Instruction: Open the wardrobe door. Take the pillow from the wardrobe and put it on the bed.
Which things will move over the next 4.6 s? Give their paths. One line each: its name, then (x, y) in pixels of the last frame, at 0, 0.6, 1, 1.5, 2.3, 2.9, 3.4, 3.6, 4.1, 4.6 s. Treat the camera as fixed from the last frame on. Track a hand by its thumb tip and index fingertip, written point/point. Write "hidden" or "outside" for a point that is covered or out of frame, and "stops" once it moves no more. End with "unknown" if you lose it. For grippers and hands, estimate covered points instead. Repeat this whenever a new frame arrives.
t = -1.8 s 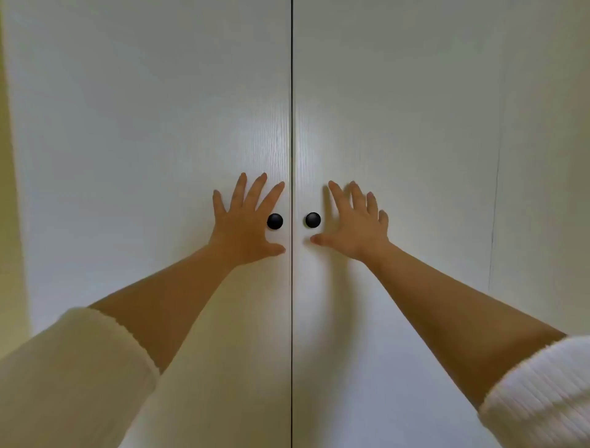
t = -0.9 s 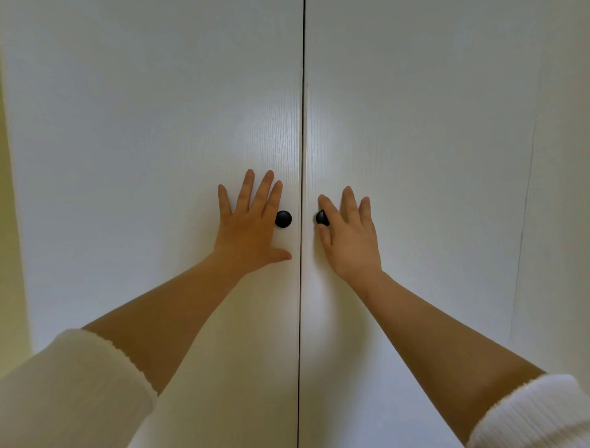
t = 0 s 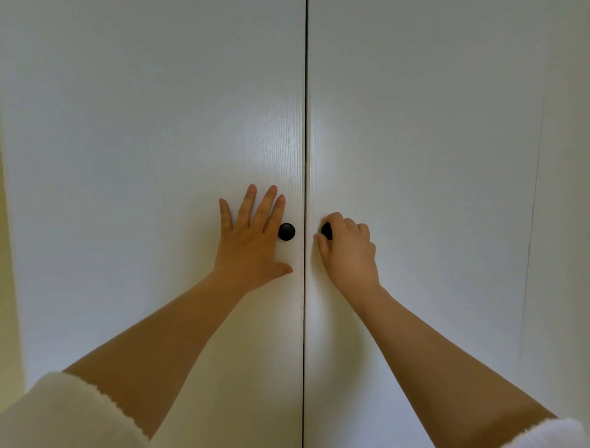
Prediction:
white wardrobe door with black knob: (418, 229) (457, 231) (506, 251) outside outside (540, 228) stops
white wardrobe door with black knob: (157, 229) (157, 229) (157, 229) (157, 229) (157, 229) (157, 229) (157, 229) (169, 224) (165, 237) (146, 253)
left hand: (293, 262)/(279, 189) (388, 313)/(372, 231) (542, 351)/(519, 246) outside outside (441, 247)/(444, 231) (276, 231)/(280, 213) (266, 229)/(268, 222) (267, 234)/(266, 226) (221, 259)/(223, 237)
right hand: (321, 229)/(326, 224) (378, 244)/(380, 237) (528, 254)/(520, 254) outside outside (490, 235)/(488, 224) (344, 232)/(343, 233) (339, 229)/(334, 234) (314, 248)/(310, 248) (247, 242)/(238, 234)

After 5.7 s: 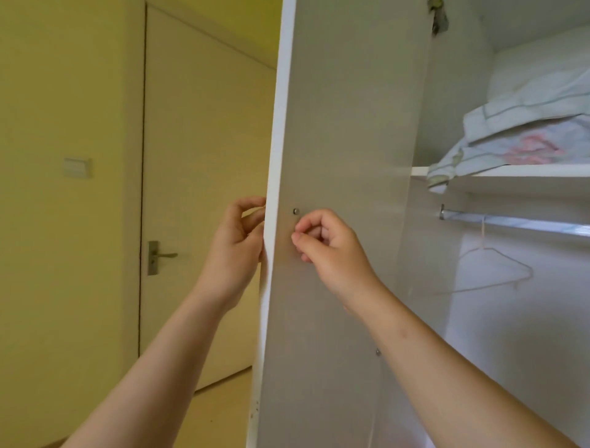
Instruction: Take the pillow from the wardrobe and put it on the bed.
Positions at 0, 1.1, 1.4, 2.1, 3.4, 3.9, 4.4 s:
floral pillow: (549, 100) (549, 100) (549, 100) (549, 100) outside outside outside
left hand: (266, 223)/(271, 203) (333, 217)/(347, 195) (463, 209)/(481, 191) outside (563, 38)/(550, 50) outside outside
right hand: (290, 233)/(296, 234) (367, 226)/(356, 218) (501, 213)/(496, 209) outside outside outside outside

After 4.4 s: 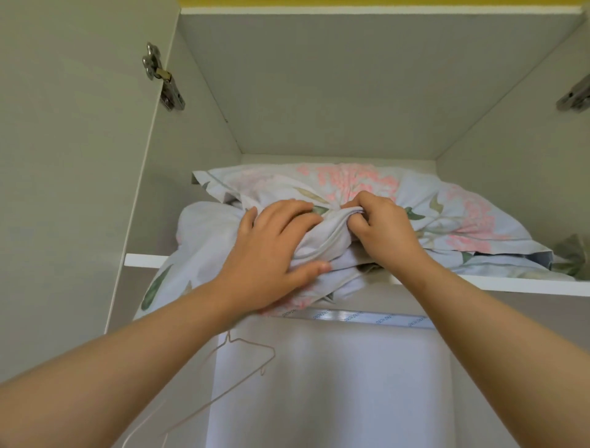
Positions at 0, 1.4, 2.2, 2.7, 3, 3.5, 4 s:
floral pillow: (369, 208) (365, 199) (361, 224) (354, 222) (368, 215) (400, 211) (403, 192)
left hand: (328, 259)/(314, 225) (318, 178)/(337, 154) (319, 188)/(318, 197) (315, 219)/(311, 234) (332, 193)/(323, 206) (389, 167)/(390, 171) (394, 168)/(395, 174)
right hand: (354, 212)/(350, 214) (340, 192)/(367, 170) (366, 246)/(372, 237) (403, 207)/(439, 193) (426, 216)/(436, 231) (447, 231)/(479, 247) (523, 196)/(562, 225)

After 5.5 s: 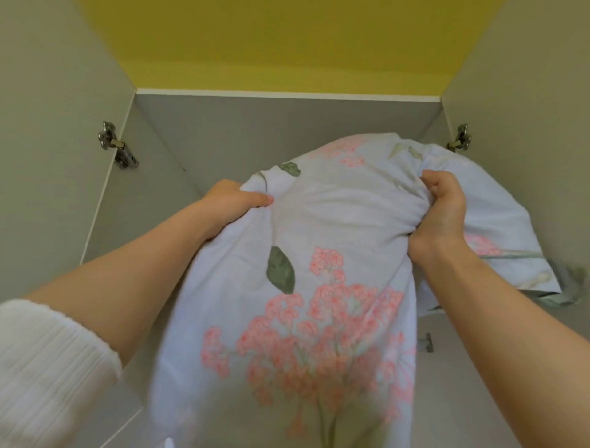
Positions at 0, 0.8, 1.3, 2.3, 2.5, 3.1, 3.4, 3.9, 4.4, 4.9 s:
floral pillow: (323, 268) (326, 388) (325, 413) outside outside hidden hidden hidden hidden hidden
left hand: (273, 198)/(258, 200) (269, 302)/(277, 307) (271, 345)/(279, 341) outside outside outside unknown
right hand: (414, 173)/(414, 179) (361, 277)/(379, 286) (384, 324)/(429, 324) outside outside unknown

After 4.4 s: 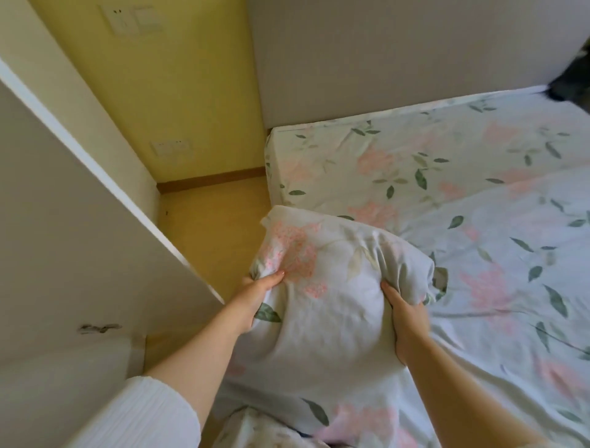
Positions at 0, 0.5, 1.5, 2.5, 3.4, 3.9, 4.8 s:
floral pillow: (327, 328) (326, 303) (352, 235) (340, 181) (363, 197) (363, 183) (366, 166)
left hand: (284, 267)/(270, 272) (305, 213)/(292, 221) (374, 130)/(361, 134) (355, 77)/(352, 83) (364, 138)/(361, 123) (363, 102)/(364, 104) (319, 115)/(309, 108)
right hand: (384, 278)/(402, 285) (382, 242)/(398, 261) (441, 185)/(442, 219) (391, 111)/(395, 140) (377, 142)/(402, 154) (394, 125)/(397, 125) (343, 137)/(359, 158)

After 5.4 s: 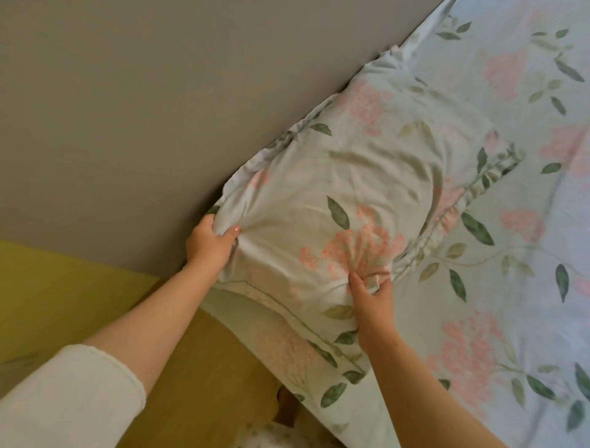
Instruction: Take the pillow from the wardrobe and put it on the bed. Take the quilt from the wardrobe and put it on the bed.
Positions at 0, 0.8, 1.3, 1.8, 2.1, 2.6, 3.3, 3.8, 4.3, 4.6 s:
floral pillow: (355, 203) (329, 230) (330, 232) (348, 246) (362, 242) (362, 242) (362, 242) (362, 242) hidden hidden
left hand: (236, 223)/(228, 224) (260, 320)/(244, 290) (431, 430)/(414, 402) outside outside outside unknown
right hand: (350, 269)/(374, 264) (340, 368)/(356, 344) outside/(494, 424) outside outside outside outside unknown

